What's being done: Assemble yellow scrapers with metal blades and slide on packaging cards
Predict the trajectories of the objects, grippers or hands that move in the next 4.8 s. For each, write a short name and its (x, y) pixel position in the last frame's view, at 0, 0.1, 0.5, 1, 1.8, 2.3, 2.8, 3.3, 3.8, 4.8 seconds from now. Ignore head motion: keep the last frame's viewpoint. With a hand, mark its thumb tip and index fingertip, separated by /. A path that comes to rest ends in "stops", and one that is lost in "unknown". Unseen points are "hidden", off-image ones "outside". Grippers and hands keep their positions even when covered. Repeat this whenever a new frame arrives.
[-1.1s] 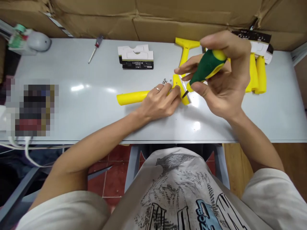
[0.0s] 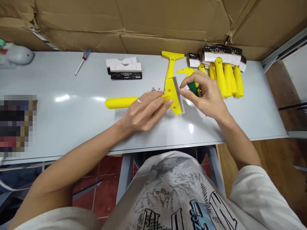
green and yellow screwdriver: (193, 88) (189, 88) (188, 89) (187, 98) (157, 86) (181, 84) (190, 100) (189, 94) (202, 85) (184, 105)
yellow scraper with metal blade: (145, 101) (144, 102) (146, 104) (150, 112) (154, 113) (152, 110) (149, 109) (149, 108) (129, 93) (135, 99)
left hand: (162, 105)/(172, 105) (160, 107)/(174, 108) (163, 111)/(175, 112) (168, 116)/(172, 117) (171, 119)/(170, 122) (168, 115)/(170, 119) (168, 114)/(172, 116) (168, 113)/(173, 110) (143, 81)/(136, 76) (150, 87)/(144, 83)
right hand: (176, 93)/(179, 91) (179, 94)/(179, 96) (174, 96)/(181, 100) (175, 102)/(176, 103) (161, 86)/(156, 87) (167, 92)/(170, 94) (176, 100)/(175, 101) (178, 99)/(175, 90) (195, 59)/(208, 70) (171, 98)/(166, 99)

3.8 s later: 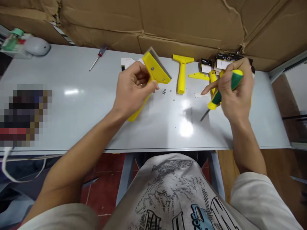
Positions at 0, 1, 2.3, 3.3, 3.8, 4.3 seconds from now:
green and yellow screwdriver: (222, 93) (193, 109) (197, 102) (219, 89) (217, 89) (215, 88)
yellow scraper with metal blade: (145, 93) (150, 100) (167, 102) (168, 109) stops
left hand: (160, 83)/(154, 78) (165, 89)/(160, 85) (187, 110)/(177, 99) (184, 120)/(182, 127) stops
right hand: (222, 69)/(227, 79) (182, 101)/(176, 101) (177, 105)/(186, 99) (213, 89)/(222, 66) unknown

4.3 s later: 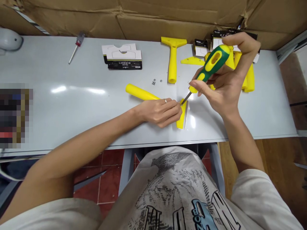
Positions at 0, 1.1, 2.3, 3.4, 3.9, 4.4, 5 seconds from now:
green and yellow screwdriver: (207, 72) (201, 73) (193, 69) (197, 64) (198, 65) (200, 66) (202, 68)
yellow scraper with metal blade: (157, 101) (156, 100) (149, 94) (152, 89) (153, 90) (156, 92) (156, 90)
left hand: (178, 113)/(176, 119) (179, 109)/(177, 108) (170, 101)/(177, 101) (172, 98)/(175, 96) (173, 98)/(176, 97) (176, 101)/(178, 99) (176, 97)/(180, 96)
right hand: (189, 80)/(216, 41) (197, 84)/(227, 47) (230, 48)/(225, 39) (221, 58)/(229, 29) unknown

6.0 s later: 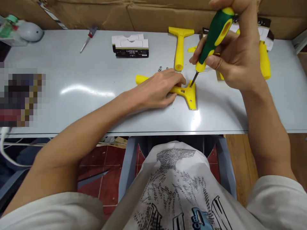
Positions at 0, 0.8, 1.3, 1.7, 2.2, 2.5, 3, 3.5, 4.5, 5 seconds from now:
green and yellow screwdriver: (210, 46) (204, 53) (208, 44) hidden (208, 63) (205, 72) (218, 70) stops
yellow scraper with metal blade: (167, 88) (166, 87) (169, 95) (173, 94) (146, 41) (119, 34) outside outside outside (159, 29)
black and white packaging card: (132, 49) (132, 49) (132, 49) (132, 49) (132, 49) (132, 49) (131, 49) (161, 10) (194, 11) (182, 40)
left hand: (174, 93)/(185, 87) (178, 92)/(181, 88) (181, 98)/(187, 84) (178, 91)/(184, 89) (156, 43)/(167, 39) outside/(146, 23) outside outside outside/(123, 1) (148, 38)/(136, 29)
right hand: (203, 62)/(212, 7) (182, 62)/(207, 2) (177, 63)/(198, 3) (189, 72)/(205, 3) (201, 59)/(203, 39) (201, 58)/(199, 51) (131, 59)/(136, 51) (153, 18)/outside (195, 20)/outside (177, 48)/(187, 23)

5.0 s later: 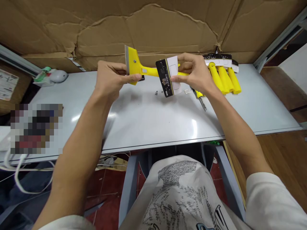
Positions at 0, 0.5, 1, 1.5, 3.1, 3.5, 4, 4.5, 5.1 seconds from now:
yellow scraper with metal blade: (153, 72) (166, 77) (165, 82) (163, 83) hidden (223, 71) stops
yellow scraper body without blade: (168, 78) (168, 78) (168, 78) (168, 78) (168, 78) (169, 74) (137, 73) (141, 90) (148, 98)
black and white packaging card: (168, 76) (163, 81) (157, 82) (154, 78) hidden (219, 55) stops
black and white packaging card: (140, 78) (140, 78) (140, 78) hidden (138, 79) (136, 79) (133, 79) (129, 80) (129, 80)
left hand: (146, 76)/(138, 71) (151, 69)/(157, 65) (162, 87)/(158, 73) (149, 70)/(151, 78) (142, 82)/(139, 80) (143, 82)/(136, 80) (140, 58)/(144, 63) (160, 97)/(159, 70) (162, 98)/(158, 96)
right hand: (167, 80)/(172, 64) (162, 78)/(164, 46) (162, 88)/(158, 75) (156, 86)/(161, 56) unknown

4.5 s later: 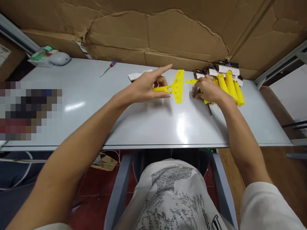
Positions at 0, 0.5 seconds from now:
yellow scraper body without blade: (159, 89) (159, 98)
left hand: (172, 99)/(174, 73) (171, 100)/(167, 98)

